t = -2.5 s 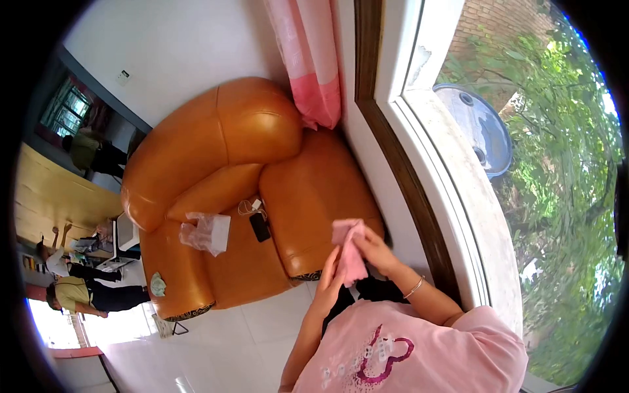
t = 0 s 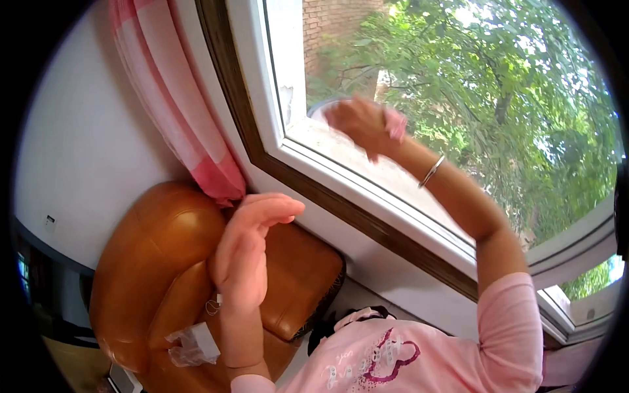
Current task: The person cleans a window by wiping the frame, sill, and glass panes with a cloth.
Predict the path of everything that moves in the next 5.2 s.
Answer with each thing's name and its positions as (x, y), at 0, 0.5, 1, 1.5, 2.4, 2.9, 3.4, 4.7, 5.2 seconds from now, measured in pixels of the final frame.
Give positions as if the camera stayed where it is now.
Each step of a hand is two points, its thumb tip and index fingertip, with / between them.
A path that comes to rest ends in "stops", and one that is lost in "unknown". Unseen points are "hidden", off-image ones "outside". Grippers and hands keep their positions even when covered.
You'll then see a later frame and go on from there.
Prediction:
pink cleaning cloth: (391, 123) (395, 115) (553, 74) (554, 126) (563, 67) hidden hidden hidden hidden
left hand: (254, 234)/(286, 204) (97, 383)/outside (407, 121)/(406, 87) (418, 111)/(410, 72) (413, 110)/(405, 72) (415, 112)/(407, 74) (413, 114)/(408, 78) (400, 116)/(403, 87) (396, 111)/(399, 80)
right hand: (343, 127)/(345, 121) (372, 100)/(378, 78) (554, 36)/(549, 44) (559, 112)/(548, 100) (560, 41)/(553, 30) unknown

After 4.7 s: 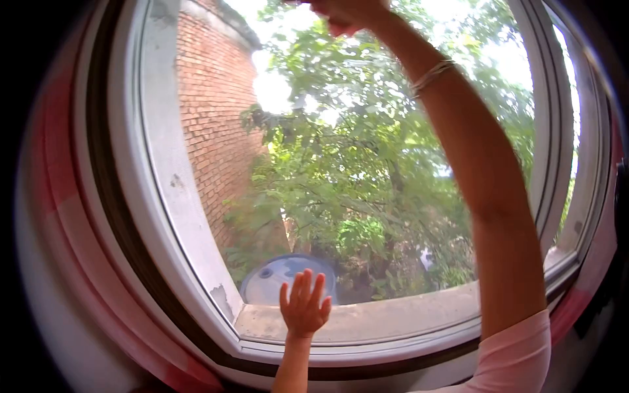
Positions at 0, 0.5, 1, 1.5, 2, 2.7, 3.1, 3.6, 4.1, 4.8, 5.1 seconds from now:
pink cleaning cloth: (337, 22) (533, 148) (485, 294) (506, 212) (401, 251) (345, 388) outside (409, 340) (277, 348) (458, 325) (505, 330)
left hand: (327, 297)/(317, 273) (322, 297)/(312, 273) (323, 298)/(312, 275) (327, 310)/(312, 291) (334, 312)/(314, 295) outside/(338, 388) outside/(349, 391) (425, 348)/(427, 338) (290, 354)/(281, 344) (467, 335)/(472, 325) (508, 333)/(505, 333)
right hand: outside (525, 150)/(532, 121) (485, 296)/(485, 294) (515, 195)/(513, 181) (407, 270)/(398, 239) (350, 387)/(334, 382) (414, 375)/(397, 378) (468, 363)/(462, 368) (505, 324)/(499, 327) (502, 320)/(496, 324) (511, 365)/(504, 370)

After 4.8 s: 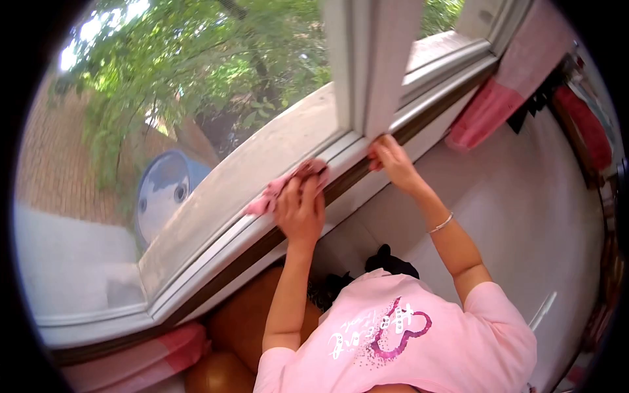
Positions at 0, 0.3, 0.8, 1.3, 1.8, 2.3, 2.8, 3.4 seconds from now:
pink cleaning cloth: (290, 184) (387, 159) (431, 184) (469, 200) (525, 284) (544, 285) (552, 342) (537, 380)
left hand: (315, 189)/(313, 175) (395, 164)/(390, 163) (432, 192)/(429, 177) (477, 190)/(477, 196) (527, 279)/(530, 278) (548, 281)/(545, 279) (552, 344)/(548, 345) (539, 380)/(535, 380)
right hand: (376, 143)/(370, 150) (428, 197)/(421, 204) (477, 213)/(470, 214) (433, 339)/(425, 341) (425, 343)/(422, 338) (492, 340)/(489, 337) (466, 348)/(464, 344) outside

